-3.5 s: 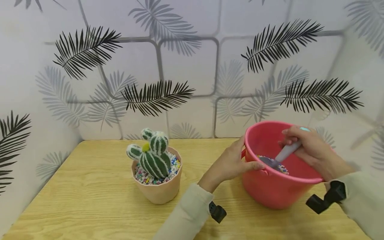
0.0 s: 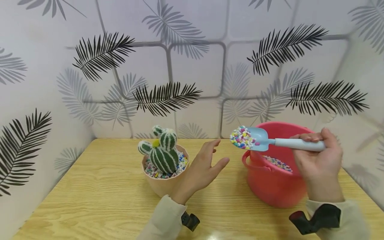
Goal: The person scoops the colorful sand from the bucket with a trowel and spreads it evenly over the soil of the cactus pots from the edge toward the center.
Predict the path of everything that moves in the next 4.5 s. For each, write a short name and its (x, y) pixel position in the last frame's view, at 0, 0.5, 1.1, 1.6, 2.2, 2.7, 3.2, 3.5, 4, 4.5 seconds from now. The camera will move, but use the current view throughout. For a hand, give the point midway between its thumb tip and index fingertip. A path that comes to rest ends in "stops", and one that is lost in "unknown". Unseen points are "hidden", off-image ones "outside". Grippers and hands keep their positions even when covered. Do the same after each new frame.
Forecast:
light blue trowel: (272, 141) (254, 144) (236, 148) (223, 152) (213, 159) (210, 165) stops
left hand: (223, 147) (211, 154) (194, 163) (174, 169) (153, 166) (152, 157) (155, 160) (156, 164) stops
right hand: (313, 132) (295, 131) (278, 133) (263, 135) (251, 141) (245, 144) (241, 145) stops

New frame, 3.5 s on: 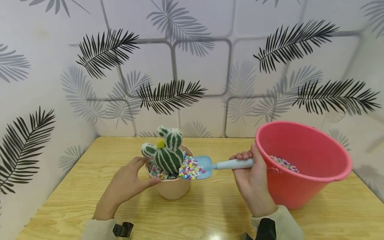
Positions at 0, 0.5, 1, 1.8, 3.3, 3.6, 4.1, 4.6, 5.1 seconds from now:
light blue trowel: (215, 166) (214, 166) (215, 165) (213, 162) (207, 154) (207, 152) (205, 151) stops
right hand: (248, 146) (248, 145) (247, 144) (243, 140) (234, 134) (233, 130) (229, 128) (228, 124) (223, 123)

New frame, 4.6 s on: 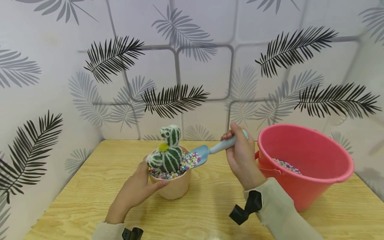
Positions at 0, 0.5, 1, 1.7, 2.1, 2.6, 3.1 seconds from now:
light blue trowel: (210, 151) (207, 151) (210, 144) (205, 147) (213, 146) (230, 142) (258, 137)
right hand: (231, 127) (226, 126) (226, 117) (216, 121) (228, 119) (249, 114) (282, 109)

